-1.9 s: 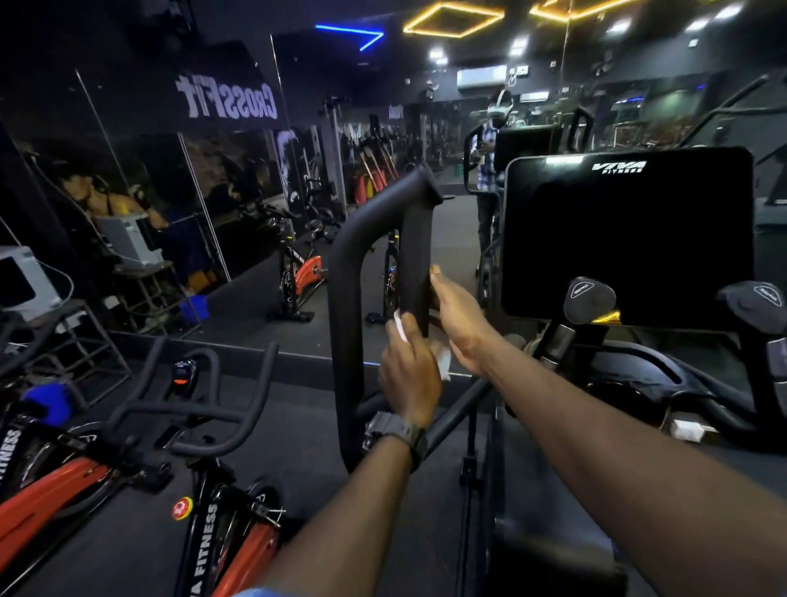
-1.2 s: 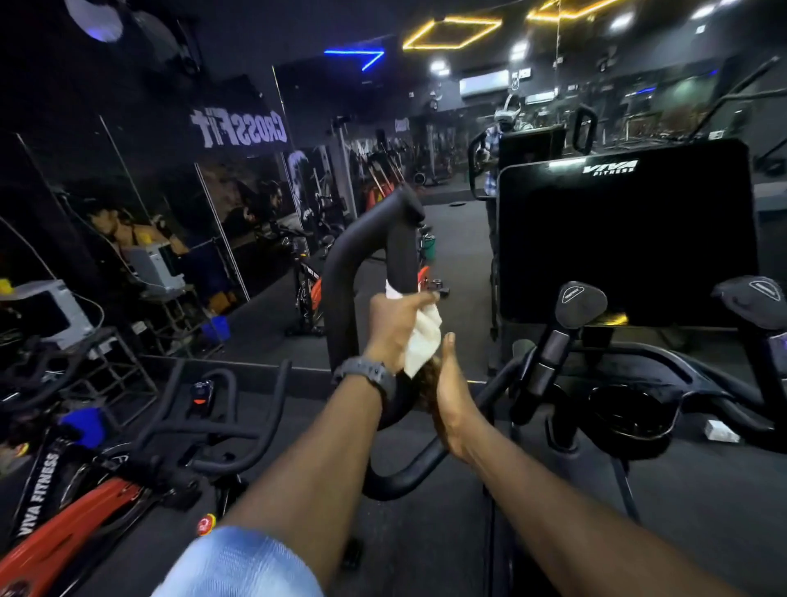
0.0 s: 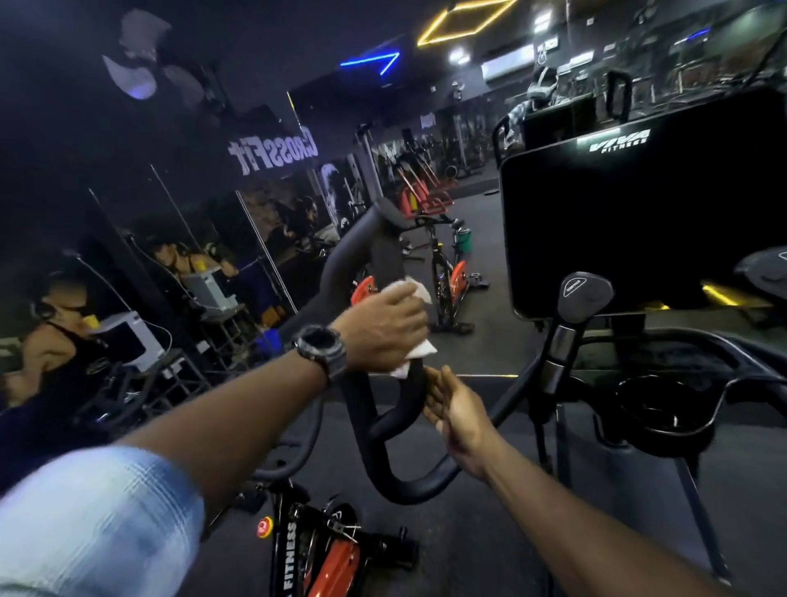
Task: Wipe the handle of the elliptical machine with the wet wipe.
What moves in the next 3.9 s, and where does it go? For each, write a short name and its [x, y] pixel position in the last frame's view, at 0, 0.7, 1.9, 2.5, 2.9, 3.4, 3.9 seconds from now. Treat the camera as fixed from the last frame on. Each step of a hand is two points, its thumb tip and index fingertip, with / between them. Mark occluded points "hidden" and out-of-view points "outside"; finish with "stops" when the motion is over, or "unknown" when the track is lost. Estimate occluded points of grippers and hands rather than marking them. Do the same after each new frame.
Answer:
white wet wipe: [412, 326] [426, 366] [394, 441] [365, 421] [399, 485] [407, 485] [386, 470]
left hand: [404, 335]/[394, 331] [422, 368]/[408, 363] [392, 472]/[410, 428] [382, 429]/[345, 406] [415, 477]/[399, 453] [419, 476]/[399, 463] [405, 479]/[362, 469]
right hand: [440, 368]/[413, 373] [449, 368]/[420, 381] [410, 337]/[389, 373] [412, 339]/[391, 379] [415, 345]/[393, 381] [413, 350]/[392, 384] [418, 354]/[394, 385]

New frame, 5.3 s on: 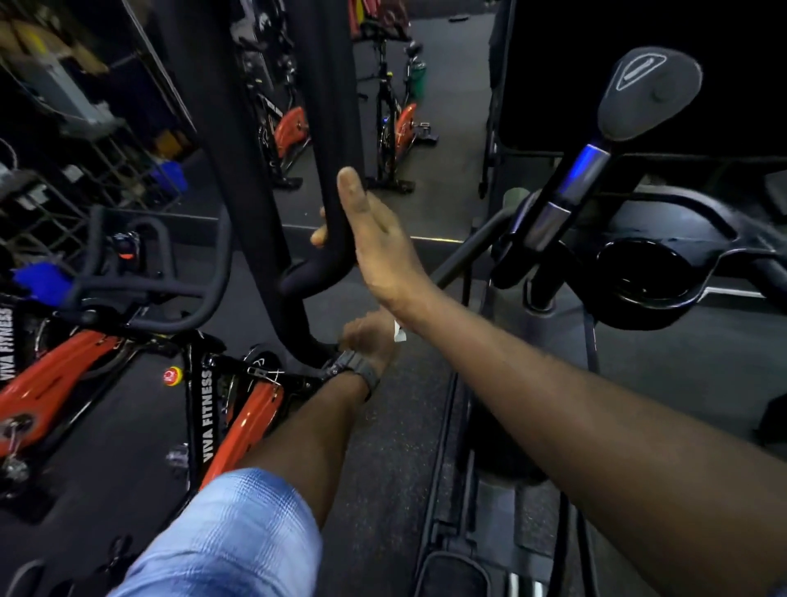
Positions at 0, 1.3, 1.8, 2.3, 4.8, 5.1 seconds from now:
white wet wipe: [398, 331] [277, 262] [310, 343] [364, 342] [446, 271] [410, 304]
left hand: [384, 331]/[378, 322] [288, 266]/[237, 238] [327, 367]/[291, 335] [375, 374]/[361, 335] [427, 300]/[438, 257] [383, 336]/[389, 325]
right hand: [340, 174]/[318, 223] [339, 141]/[319, 190] [322, 322]/[336, 358] [426, 361]/[388, 324] [476, 258]/[469, 233] [454, 311]/[432, 279]

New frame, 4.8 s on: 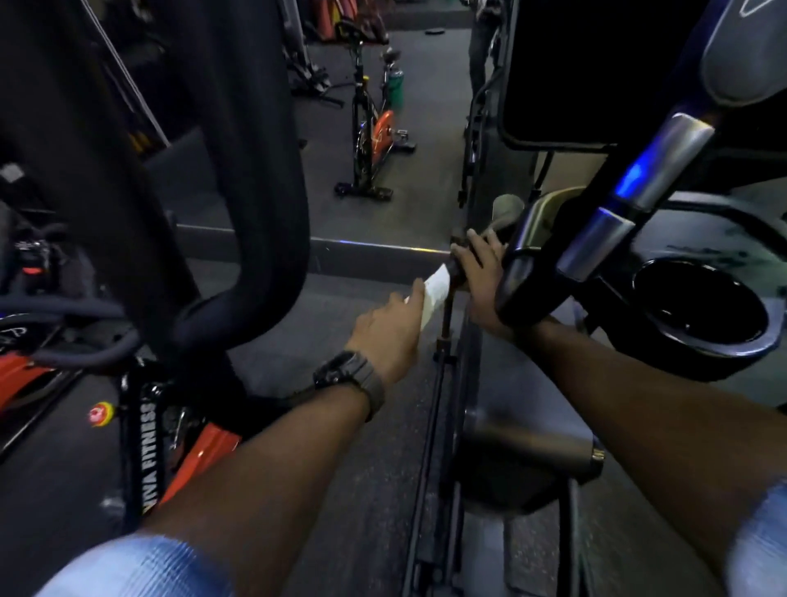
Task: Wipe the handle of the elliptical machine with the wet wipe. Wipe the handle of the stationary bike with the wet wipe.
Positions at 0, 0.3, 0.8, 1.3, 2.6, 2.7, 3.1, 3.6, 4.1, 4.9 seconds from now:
white wet wipe: [432, 293] [386, 335] [290, 402] [270, 418] outside outside outside [76, 78] [157, 296] outside
left hand: [408, 330]/[421, 276] [351, 377]/[360, 361] [271, 406]/[278, 392] [242, 452]/[262, 393] outside outside outside [173, 172]/[163, 154] [153, 348]/[164, 273] outside
right hand: [467, 276]/[458, 245] [440, 342]/[413, 301] [409, 348]/[405, 322] [359, 426]/[317, 369] outside outside outside outside/[249, 10] [233, 278]/[327, 214] outside

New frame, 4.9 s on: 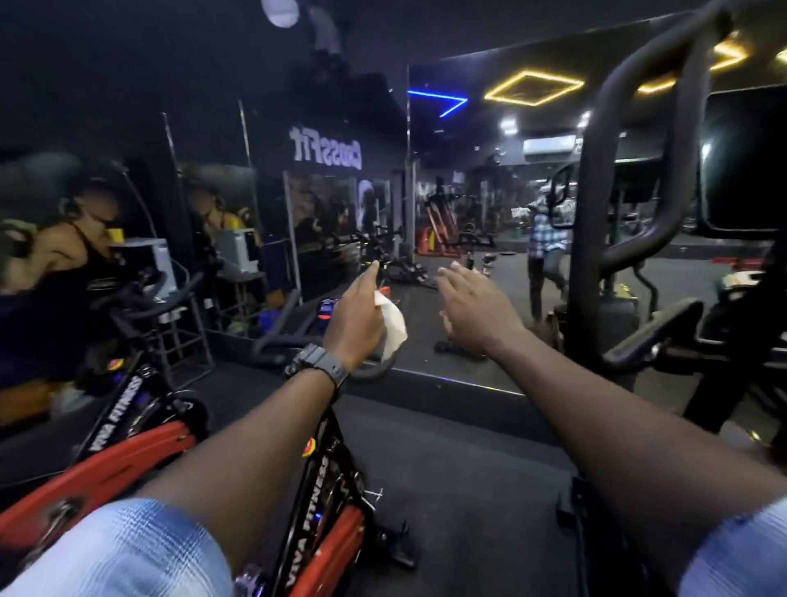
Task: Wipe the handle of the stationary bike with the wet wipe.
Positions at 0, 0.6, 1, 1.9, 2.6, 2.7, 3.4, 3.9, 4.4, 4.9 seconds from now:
white wet wipe: [390, 324] [359, 343] [356, 349] [345, 371] [343, 371] [355, 372] [370, 374] [375, 365] [384, 370] [386, 371]
left hand: [364, 305]/[371, 262] [334, 330]/[348, 311] [334, 343]/[342, 329] [354, 380]/[344, 373] [350, 393]/[350, 382] [364, 396]/[366, 383] [374, 383]/[366, 371] [377, 381]/[381, 363] [367, 387]/[372, 378] [394, 375]/[377, 374]
right hand: [444, 312]/[438, 275] [400, 351]/[396, 329] [392, 367]/[390, 352] [367, 392]/[367, 381] [395, 375]/[378, 343] [397, 369]/[377, 341] [392, 366]/[376, 341] [394, 369]/[377, 342] [401, 366]/[377, 341] [403, 365]/[380, 343]

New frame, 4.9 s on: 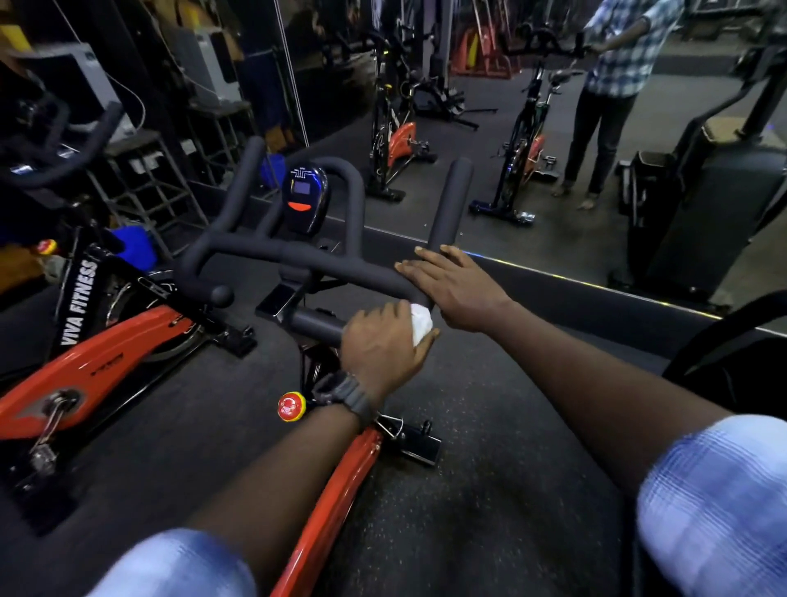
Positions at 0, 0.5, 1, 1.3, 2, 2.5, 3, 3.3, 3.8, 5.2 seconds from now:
white wet wipe: [418, 322] [392, 265] [430, 272] [414, 273] [415, 264] [424, 211] [422, 261] [416, 227] [444, 207] [468, 208]
left hand: [433, 333]/[400, 328] [388, 250]/[388, 253] [444, 294]/[425, 259] [409, 301]/[416, 267] [446, 300]/[426, 262] [466, 232]/[437, 200] [443, 277]/[426, 242] [466, 191]/[445, 170] [455, 232]/[456, 177] [467, 222]/[464, 218]
right hand: [449, 302]/[406, 260] [456, 289]/[427, 242] [451, 283]/[427, 234] [453, 291]/[428, 236] [456, 272]/[432, 231] [491, 227]/[435, 248] [483, 234]/[426, 258] [479, 227]/[426, 244] [475, 233]/[423, 252] [478, 237]/[422, 257]

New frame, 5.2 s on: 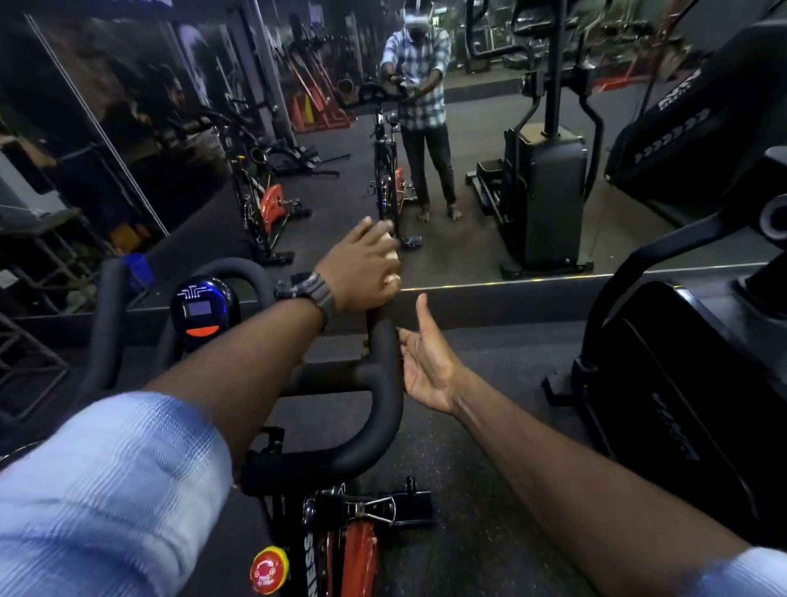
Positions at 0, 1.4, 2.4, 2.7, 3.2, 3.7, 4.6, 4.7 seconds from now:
white wet wipe: [392, 267] [397, 234] [405, 295] [401, 352] [421, 456] [378, 405] [307, 358] [309, 361]
left hand: [398, 282]/[390, 276] [389, 236]/[382, 234] [385, 302]/[398, 265] [393, 373]/[407, 358] [388, 433]/[403, 412] [340, 413]/[352, 372] [271, 382]/[298, 339] [264, 383]/[286, 338]
right hand: [418, 296]/[366, 333] [408, 300]/[369, 339] [418, 288]/[363, 327] [432, 289]/[376, 328] [365, 298]/[372, 325] [370, 321]/[374, 328] [384, 340]/[375, 350] [380, 336]/[375, 350]

